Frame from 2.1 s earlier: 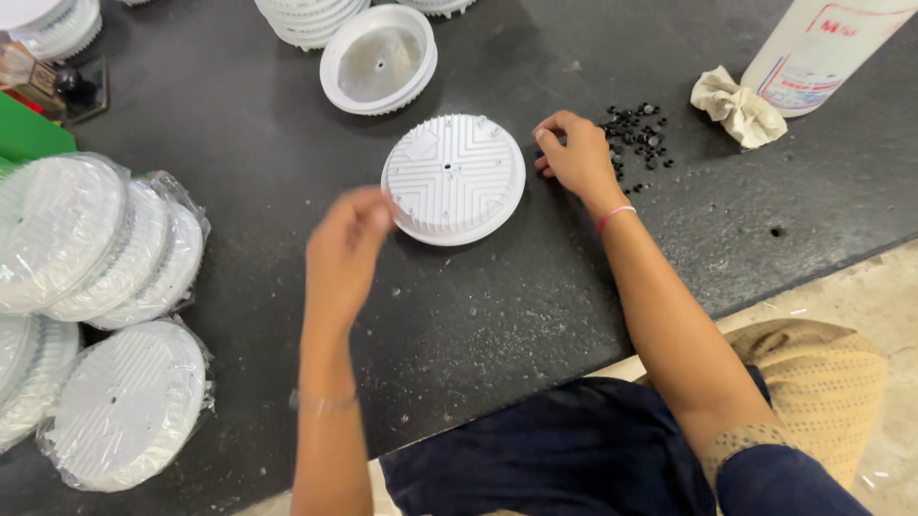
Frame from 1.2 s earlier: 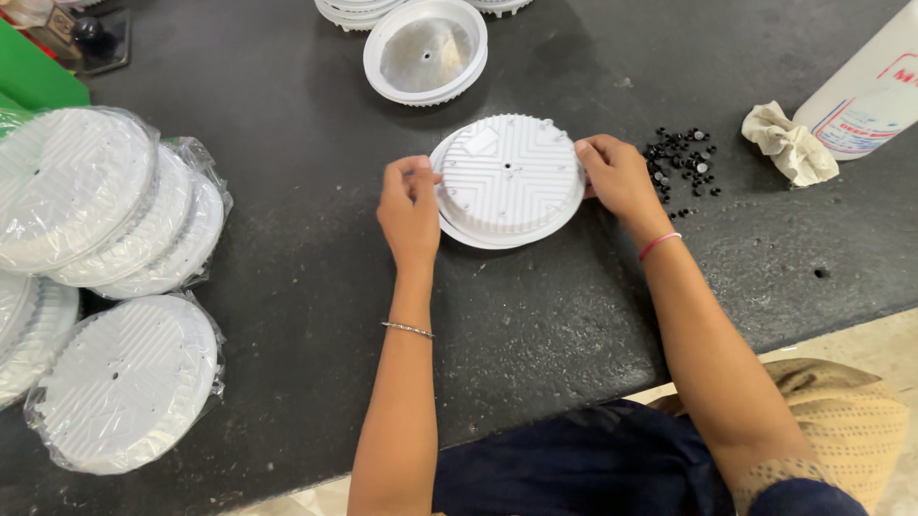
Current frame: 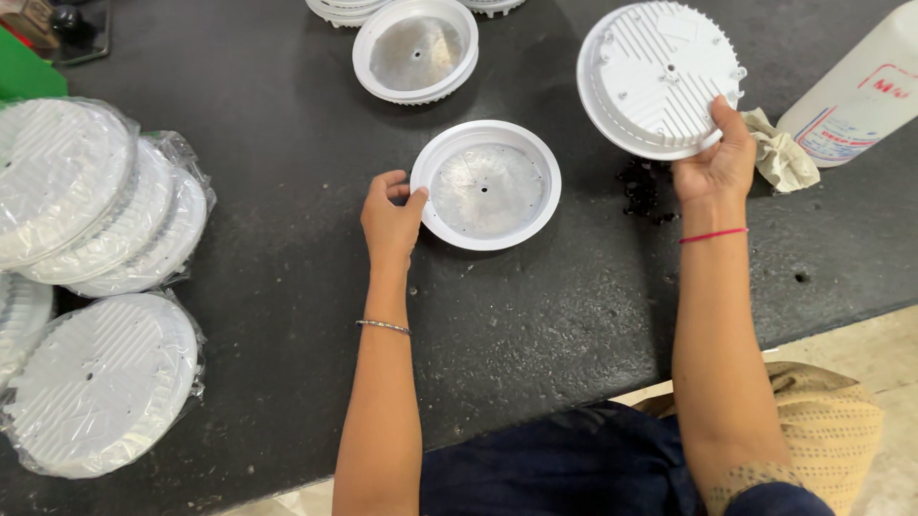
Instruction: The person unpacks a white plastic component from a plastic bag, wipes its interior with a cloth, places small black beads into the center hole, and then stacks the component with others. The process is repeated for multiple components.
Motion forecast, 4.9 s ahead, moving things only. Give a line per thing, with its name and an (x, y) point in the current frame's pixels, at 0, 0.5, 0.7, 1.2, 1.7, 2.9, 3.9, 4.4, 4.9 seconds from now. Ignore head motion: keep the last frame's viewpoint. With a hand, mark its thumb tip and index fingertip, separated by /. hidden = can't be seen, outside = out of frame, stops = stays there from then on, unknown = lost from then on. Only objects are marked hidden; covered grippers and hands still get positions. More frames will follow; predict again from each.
smaller round white ribbed plastic housing: (660, 80) (642, 78) (626, 81) (608, 71) (528, 132) (541, 86) stops
larger round white plastic housing: (485, 185) (429, 180) (430, 174) (432, 171) (354, 212) (445, 226) stops
white plastic bottle with red label: (858, 97) (858, 97) (858, 97) (858, 97) (858, 97) (858, 97) hidden hidden outside
left hand: (420, 189)/(401, 173) (365, 178)/(328, 141) (355, 166)/(320, 134) (348, 165)/(316, 129) (267, 201)/(241, 179) (352, 202)/(355, 219) (322, 197)/(322, 199) (308, 186)/(310, 191) (292, 191)/(292, 193)
right hand: (719, 101)/(710, 84) (688, 93)/(699, 78) (661, 95)/(678, 81) (597, 115)/(623, 99) (520, 184)/(503, 167) (678, 127)/(666, 112) unknown

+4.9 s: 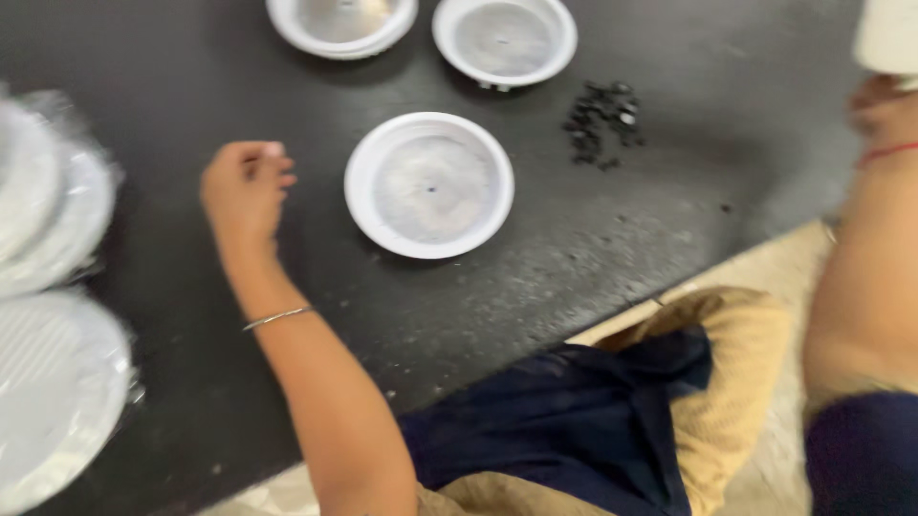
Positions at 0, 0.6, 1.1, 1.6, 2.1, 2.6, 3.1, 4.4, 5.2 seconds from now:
larger round white plastic housing: (429, 185) (429, 185) (429, 185) (429, 185) (429, 185) (431, 159) (425, 165) stops
crumpled off-white cloth: hidden (855, 95) (763, 78) (667, 59) (567, 40) (592, 40) (586, 43) (486, 79) (442, 124)
white plastic bottle with red label: (889, 32) (903, 60) (755, 44) (722, 33) stops
left hand: (274, 146)/(273, 150) (280, 146)/(281, 149) (303, 134)/(301, 138) (329, 120)/(332, 123) (362, 109)/(357, 104) (370, 161)/(354, 153) (374, 130)/(362, 105) (439, 202)/(410, 142) (447, 217)/(408, 134)
right hand: outside/(892, 47) (904, 51)/(861, 49) outside unknown

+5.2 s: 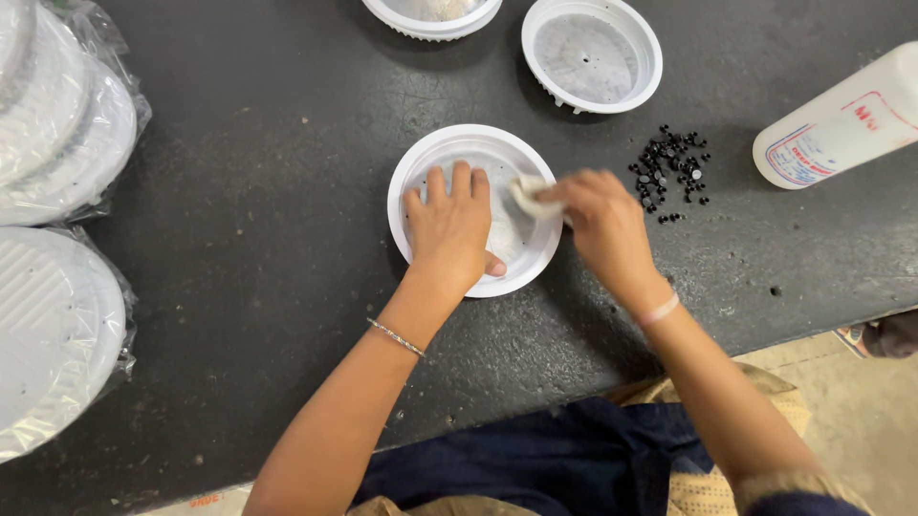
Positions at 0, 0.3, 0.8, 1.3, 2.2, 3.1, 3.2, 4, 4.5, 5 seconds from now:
larger round white plastic housing: (475, 209) (475, 211) (472, 208) (471, 212) (469, 211) (466, 211) (464, 213) (463, 227) (475, 215) (478, 220)
crumpled off-white cloth: (534, 196) (502, 149) (504, 147) (533, 239) (526, 189) (400, 133) (365, 171) (434, 345) (535, 260) (541, 184)
left hand: (496, 273)/(475, 175) (499, 273)/(476, 179) (495, 272)/(473, 180) (493, 278)/(473, 189) (493, 276)/(470, 188) (486, 258)/(474, 200) (486, 273)/(475, 224) (421, 162)/(420, 149) (469, 271)/(478, 211) (476, 269)/(489, 211)
right hand: (563, 207)/(542, 195) (541, 159)/(515, 147) (539, 156)/(514, 148) (571, 254)/(544, 235) (558, 207)/(531, 190) (438, 142)/(412, 134) (408, 170)/(378, 162) (497, 342)/(443, 346) (582, 267)/(546, 256) (575, 199)/(552, 185)

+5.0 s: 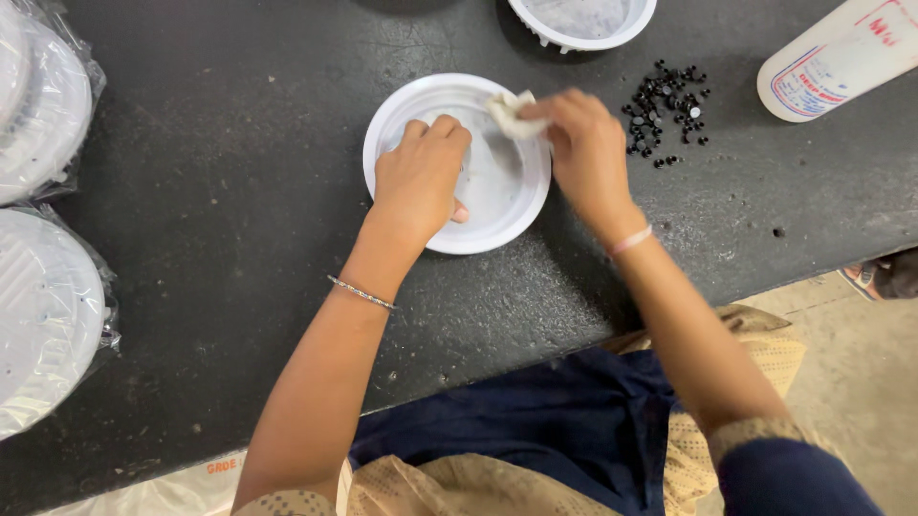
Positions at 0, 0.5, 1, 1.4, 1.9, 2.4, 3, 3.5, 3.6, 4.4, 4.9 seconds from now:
smaller round white ribbed plastic housing: (581, 10) (581, 10) (581, 10) (586, 1) (542, 184) (538, 171) (538, 171) (537, 172) (536, 169) (539, 173) (564, 207)
larger round white plastic housing: (456, 163) (451, 172) (295, 127) stops
crumpled off-white cloth: (515, 115) (587, 257) (743, 213) (743, 213) (731, 218) (622, 139) (441, 133) (465, 95) (449, 114) (441, 129) (474, 271)
left hand: (454, 212)/(463, 149) (459, 233)/(467, 158) (429, 105)/(427, 38) (576, 78)/(610, 48) (622, 305)/(600, 232) (633, 287)/(607, 199) (607, 272)/(601, 204) (606, 286)/(593, 212) (605, 284)/(592, 206) (600, 276)/(594, 204) (606, 421)/(577, 373)
right hand: (552, 128)/(526, 114) (617, 263)/(600, 243) (759, 216)/(766, 194) (761, 213)/(767, 191) (745, 218)/(752, 195) (640, 161)/(633, 140) (485, 147)/(461, 130) (484, 109)/(476, 92) (480, 113)/(469, 95) (475, 141)/(457, 123) (510, 272)/(486, 267)

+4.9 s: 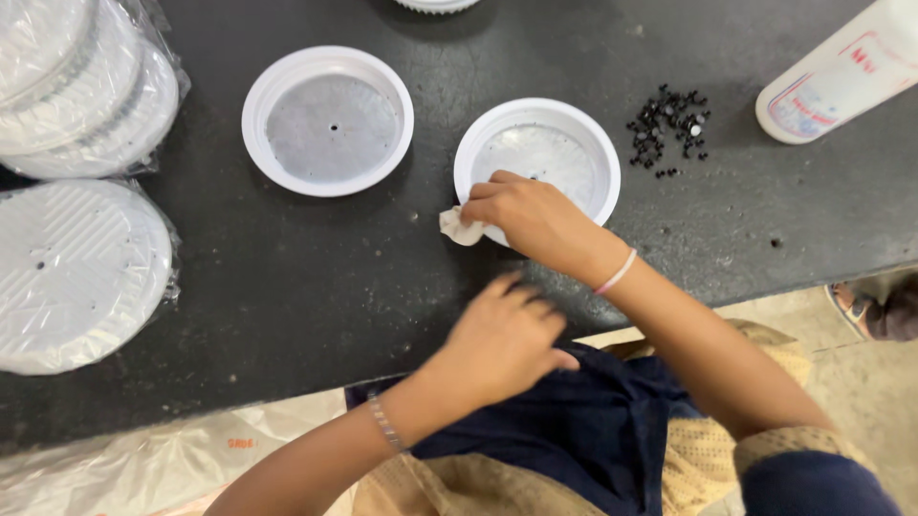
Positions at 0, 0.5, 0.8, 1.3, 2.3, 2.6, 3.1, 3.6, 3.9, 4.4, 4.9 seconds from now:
crumpled off-white cloth: (460, 225) (547, 263) (585, 218) (495, 113) (618, 229) (592, 123) (453, 114) (469, 95) (447, 209) (718, 117) (754, 134)
left hand: (568, 361)/(547, 322) (530, 165)/(524, 158) (572, 159)/(558, 134) (569, 161)/(557, 147) (566, 187)/(562, 156) (615, 226)/(593, 173) (603, 234)/(591, 180) (599, 243)/(588, 187) (603, 232)/(595, 170) (599, 266)/(594, 214) (464, 100)/(466, 82)
right hand: (490, 226)/(472, 224) (597, 272)/(560, 257) (633, 223)/(603, 210) (530, 93)/(510, 98) (630, 249)/(619, 221) (602, 137)/(600, 116) (485, 109)/(468, 98) (484, 106)/(472, 95) (478, 200)/(451, 201) (734, 112)/(728, 88) (808, 118)/(830, 115)

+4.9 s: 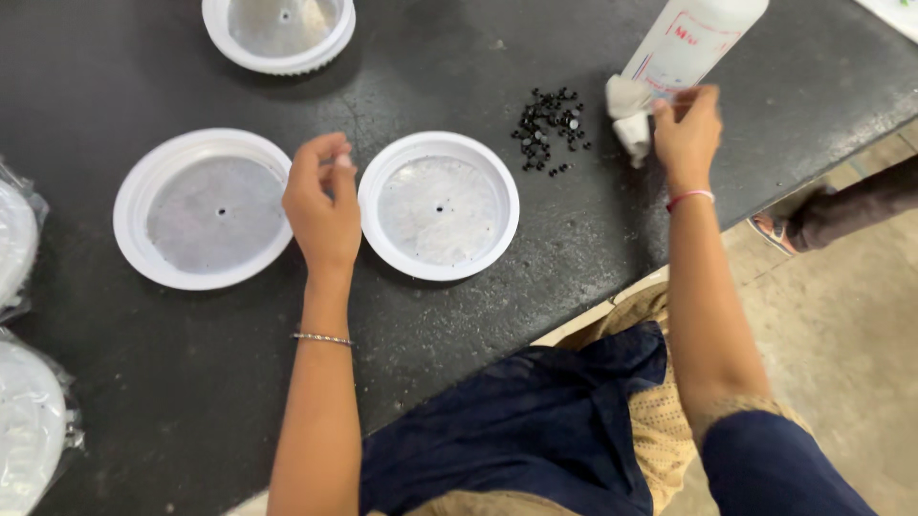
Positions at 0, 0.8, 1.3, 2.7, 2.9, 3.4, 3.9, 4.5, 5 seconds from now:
smaller round white ribbed plastic housing: (439, 205) (426, 187) (413, 103) (407, 159) stops
left hand: (340, 158)/(337, 141) (291, 144)/(325, 139) (268, 135)/(330, 135) (290, 144)/(342, 153) (292, 144)/(346, 151) (296, 138)/(349, 147) stops
right hand: (667, 92)/(684, 86) (379, 264)/(391, 228) (468, 44)/(456, 59) (534, 93)/(538, 84) (533, 82)/(536, 75) (431, 125)/(431, 114) (436, 131)/(426, 117) (429, 133)/(423, 122) (427, 129)/(417, 121)

